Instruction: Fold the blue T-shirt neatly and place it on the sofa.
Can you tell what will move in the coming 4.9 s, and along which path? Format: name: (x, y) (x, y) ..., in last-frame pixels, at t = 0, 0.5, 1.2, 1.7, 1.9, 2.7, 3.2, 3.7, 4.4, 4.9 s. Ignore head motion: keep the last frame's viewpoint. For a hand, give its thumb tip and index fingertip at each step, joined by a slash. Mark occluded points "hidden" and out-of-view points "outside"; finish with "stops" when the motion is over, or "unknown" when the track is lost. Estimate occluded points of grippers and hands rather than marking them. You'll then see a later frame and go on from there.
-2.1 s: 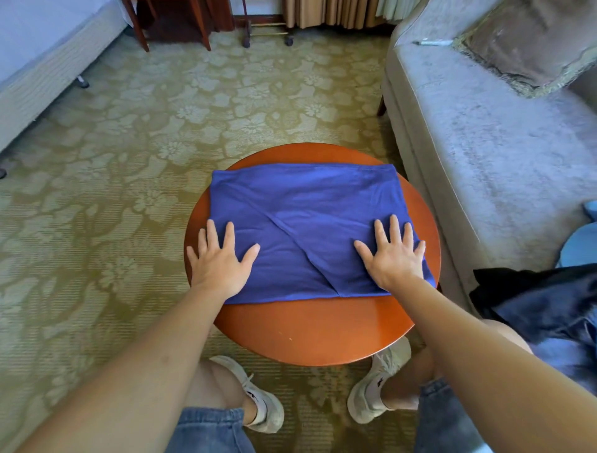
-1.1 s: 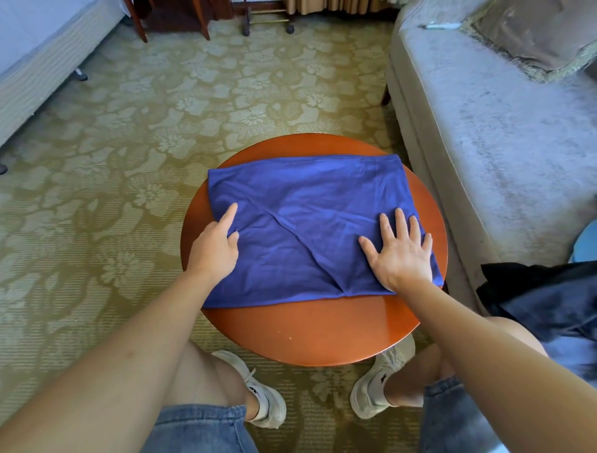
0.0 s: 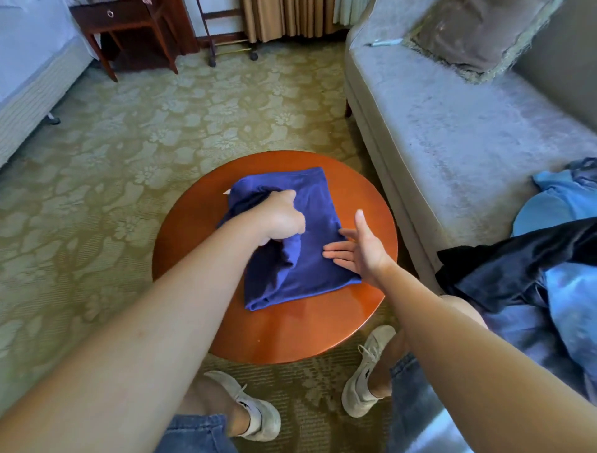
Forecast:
blue T-shirt: (294, 238) (297, 231) (285, 238) (283, 231) (270, 243) (279, 255) (316, 236) (416, 228) outside outside
left hand: (300, 225)/(291, 189) (299, 260)/(289, 243) (265, 274)/(216, 242) (230, 252)/(204, 219) (208, 240)/(174, 220) (222, 259)/(217, 233) (248, 213)/(245, 185) (352, 192)/(349, 154) (590, 267)/(583, 216) outside
right hand: (357, 209)/(337, 230) (332, 242)/(327, 242) (301, 233)/(301, 185) (296, 233)/(308, 221) (314, 219)/(329, 205) (331, 240)/(333, 200) (398, 222)/(389, 186) (543, 228)/(528, 182) outside outside

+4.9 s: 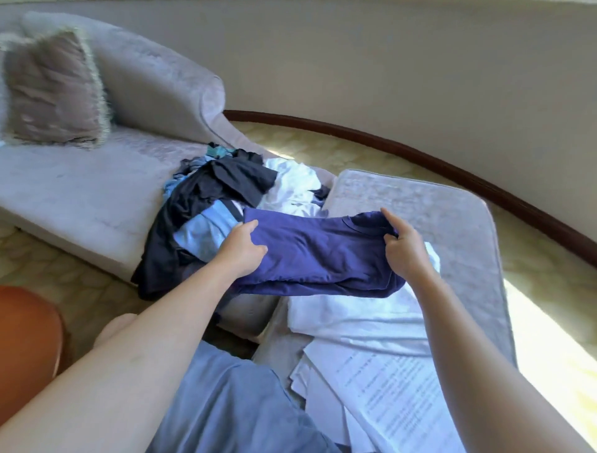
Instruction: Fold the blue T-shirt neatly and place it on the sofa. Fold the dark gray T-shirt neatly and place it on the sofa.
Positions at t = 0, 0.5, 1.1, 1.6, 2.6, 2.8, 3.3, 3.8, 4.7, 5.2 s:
blue T-shirt: (320, 254) (358, 299) (330, 312) (330, 312) hidden hidden hidden hidden hidden hidden
dark gray T-shirt: (205, 191) (205, 191) (205, 191) (205, 191) outside outside outside outside outside outside
left hand: (263, 244)/(252, 218) (273, 272)/(267, 245) (127, 237)/(114, 232) (65, 261)/(49, 256) outside outside outside outside outside outside
right hand: (392, 237)/(381, 210) (408, 282)/(415, 261) (205, 217)/(208, 209) (177, 210)/(171, 192) outside outside outside outside outside outside

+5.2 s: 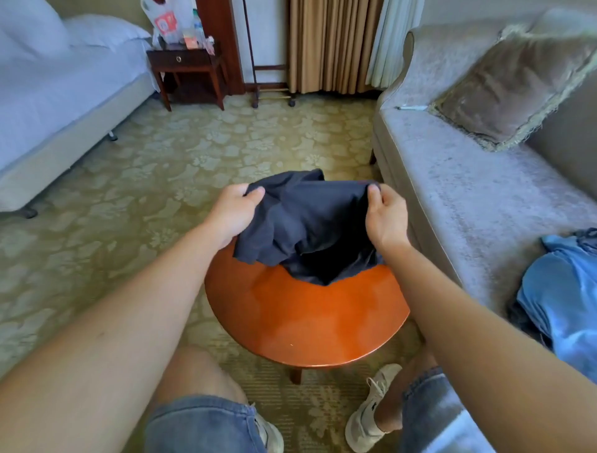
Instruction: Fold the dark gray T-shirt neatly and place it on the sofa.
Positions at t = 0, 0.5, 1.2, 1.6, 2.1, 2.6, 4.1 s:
dark gray T-shirt: (308, 226) (310, 282) (317, 293) (316, 295) (320, 295) (330, 263) (317, 242)
left hand: (261, 188)/(270, 195) (287, 201)/(291, 196) (298, 235)/(306, 224) (305, 256)/(305, 215) (296, 212)/(306, 187) (327, 118)/(334, 100) (266, 50)/(282, 15)
right hand: (375, 186)/(370, 205) (304, 215)/(302, 231) (323, 220)/(298, 237) (316, 234)/(303, 226) (290, 240)/(310, 233) (308, 157)/(339, 138) (327, 97)/(315, 104)

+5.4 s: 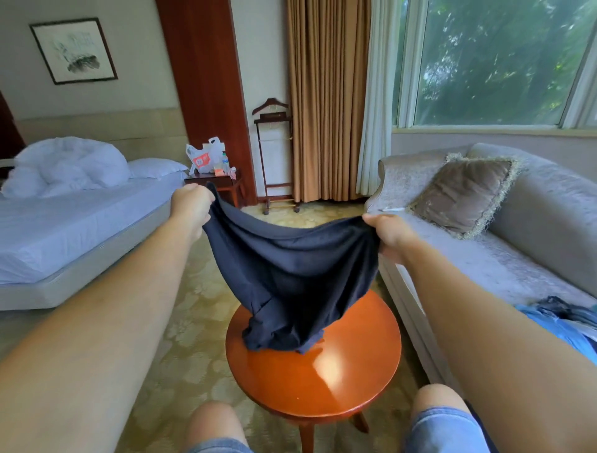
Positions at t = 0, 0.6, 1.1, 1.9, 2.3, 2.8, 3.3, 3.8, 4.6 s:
dark gray T-shirt: (294, 276) (299, 265) (296, 239) (300, 326) (313, 343) (311, 346) (318, 347) (311, 349) (314, 349)
left hand: (211, 200)/(209, 194) (195, 103)/(191, 96) (228, 109)/(230, 114) (238, 324)/(236, 326) (269, 347)/(251, 354) (291, 336)/(279, 323) (303, 367)/(290, 350) (281, 348)/(271, 334) (247, 337)/(221, 331)
right hand: (360, 219)/(354, 224) (408, 64)/(404, 52) (344, 109)/(346, 98) (382, 301)/(373, 305) (374, 336)/(377, 337) (324, 335)/(334, 319) (341, 364)/(352, 348) (308, 339)/(319, 322) (315, 354)/(326, 338)

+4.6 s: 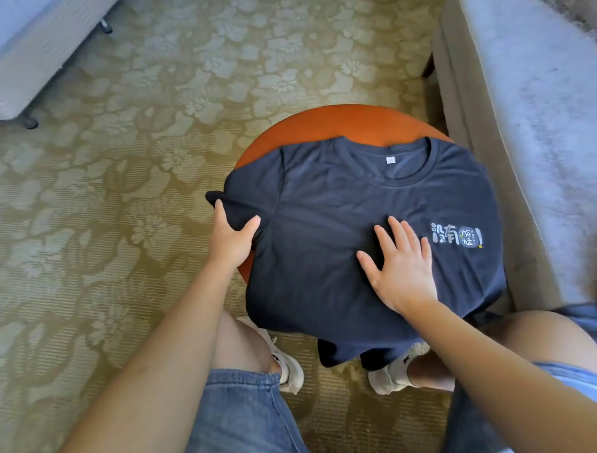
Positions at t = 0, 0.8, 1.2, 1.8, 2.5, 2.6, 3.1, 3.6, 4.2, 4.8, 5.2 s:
dark gray T-shirt: (359, 243) (370, 243) (372, 241) (356, 240) (351, 242) (352, 245) (352, 242) (339, 244) (353, 239) (363, 251) (371, 249)
left hand: (256, 214)/(215, 198) (310, 203)/(283, 148) (317, 226)/(299, 200) (338, 227)/(315, 198) (367, 228)/(347, 197) (365, 229)/(345, 197) (366, 228)/(346, 198) (312, 217)/(284, 192) (285, 206)/(256, 183) (248, 283)/(227, 236) (260, 202)/(276, 192)
right hand: (362, 251)/(379, 226) (362, 250)/(378, 225) (353, 248)/(371, 219) (395, 236)/(411, 212) (506, 230)/(483, 245) (509, 231)/(491, 234) (450, 230)/(438, 203) (395, 226)/(415, 202) (451, 215)/(480, 194) (488, 297)/(498, 261) (493, 212)/(482, 202)

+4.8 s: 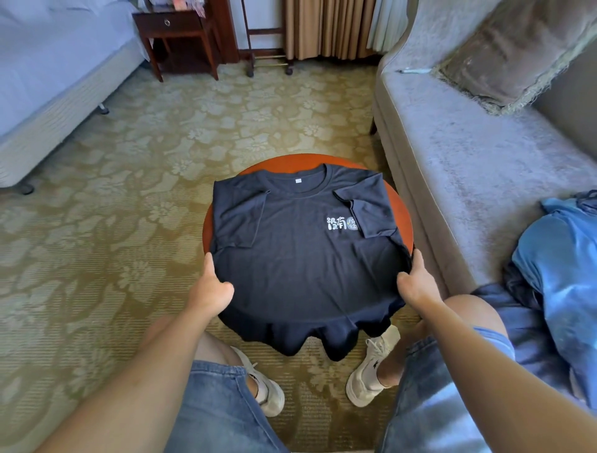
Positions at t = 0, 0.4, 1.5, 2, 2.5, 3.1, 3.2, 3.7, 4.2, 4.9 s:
dark gray T-shirt: (310, 252) (311, 246) (306, 234) (302, 236) (302, 242) (317, 245) (317, 243) (312, 230) (309, 233) (319, 294)
left hand: (222, 284)/(205, 250) (228, 218)/(239, 210) (239, 214)/(226, 196) (248, 244)/(232, 235) (224, 255)/(207, 220) (229, 222)/(233, 208) (232, 216)/(235, 203) (245, 209)/(246, 193) (200, 201)/(208, 203) (135, 213)/(145, 213)
right hand: (404, 278)/(410, 252) (391, 213)/(381, 206) (385, 213)/(394, 193) (374, 252)/(379, 254) (397, 233)/(393, 232) (427, 219)/(420, 215) (422, 223)/(412, 211) (398, 199)/(390, 203) (406, 185)/(409, 207) (520, 193)/(502, 218)

